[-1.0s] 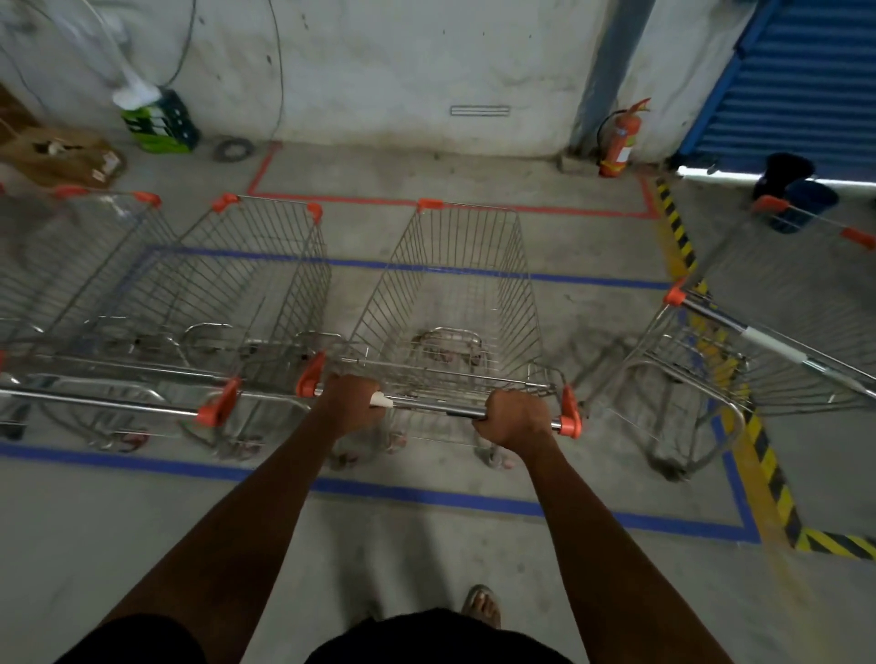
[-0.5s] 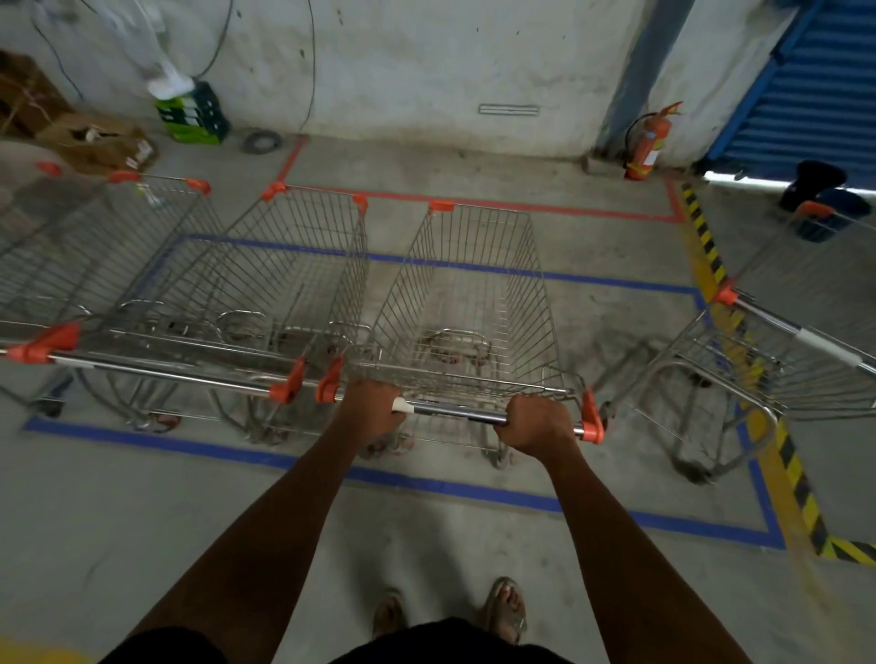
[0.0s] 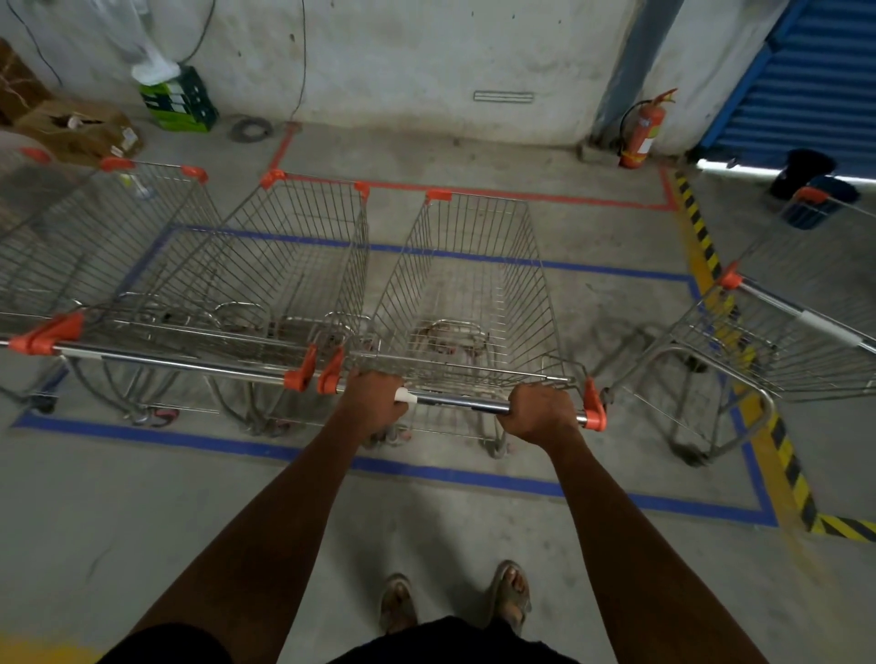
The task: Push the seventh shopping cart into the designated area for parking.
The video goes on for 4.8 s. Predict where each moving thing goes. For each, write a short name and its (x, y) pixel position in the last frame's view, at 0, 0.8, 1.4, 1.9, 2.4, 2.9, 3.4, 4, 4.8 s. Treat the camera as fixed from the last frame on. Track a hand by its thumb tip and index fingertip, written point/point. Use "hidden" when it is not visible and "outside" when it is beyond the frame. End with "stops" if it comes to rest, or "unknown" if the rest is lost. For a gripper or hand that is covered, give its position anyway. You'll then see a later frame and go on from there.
wire shopping cart with one orange front corner: (463, 308) (454, 307) (440, 302) stops
wire shopping cart with two orange front corners: (801, 308) (801, 308) (801, 308) (801, 308) (811, 301) (786, 309) (761, 309) (703, 306) (669, 330)
left hand: (405, 401)/(398, 389) (397, 403)/(391, 391) (509, 387)/(485, 381) (738, 389)/(732, 378) (841, 343)/(840, 310) (795, 319)/(790, 307) (798, 335)/(792, 327) (763, 377)/(750, 371) (715, 423)/(701, 411)
right hand: (500, 409)/(519, 409) (490, 410)/(510, 411) (535, 387)/(541, 387) (760, 408)/(755, 399) outside outside outside (855, 392)/(858, 393) (806, 436)/(819, 430)

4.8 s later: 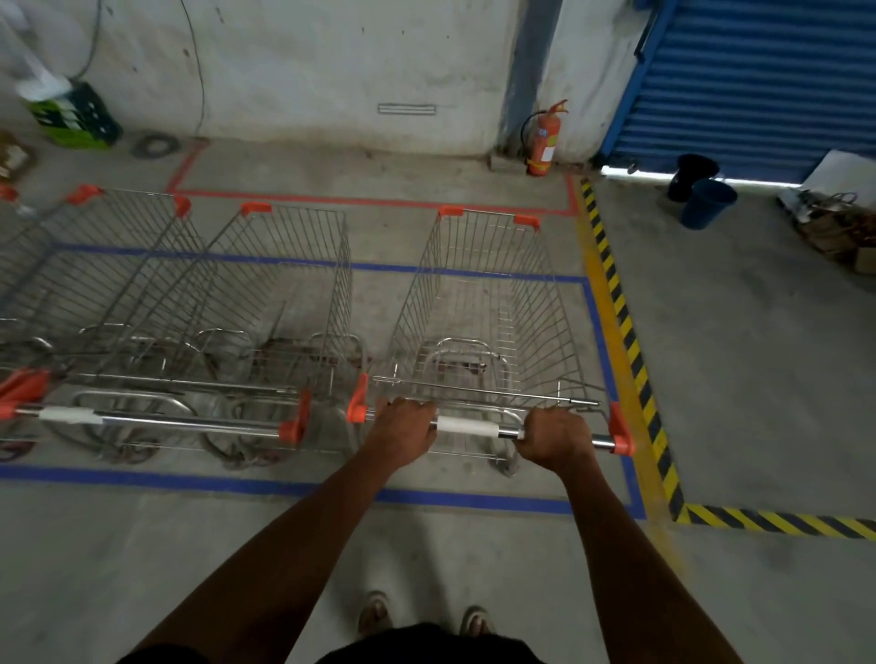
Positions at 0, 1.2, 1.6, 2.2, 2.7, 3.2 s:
wire shopping cart with two orange front corners: (487, 333) (459, 338) stops
left hand: (432, 425)/(428, 414) (396, 447)/(387, 435) (393, 442)/(384, 433) (393, 443)/(387, 433) (390, 443)/(382, 428) (377, 439)/(370, 427)
right hand: (513, 432)/(535, 425) (488, 453)/(506, 449) (487, 450)/(503, 447) (482, 447)/(503, 447) (479, 451)/(497, 444) (464, 446)/(488, 446)

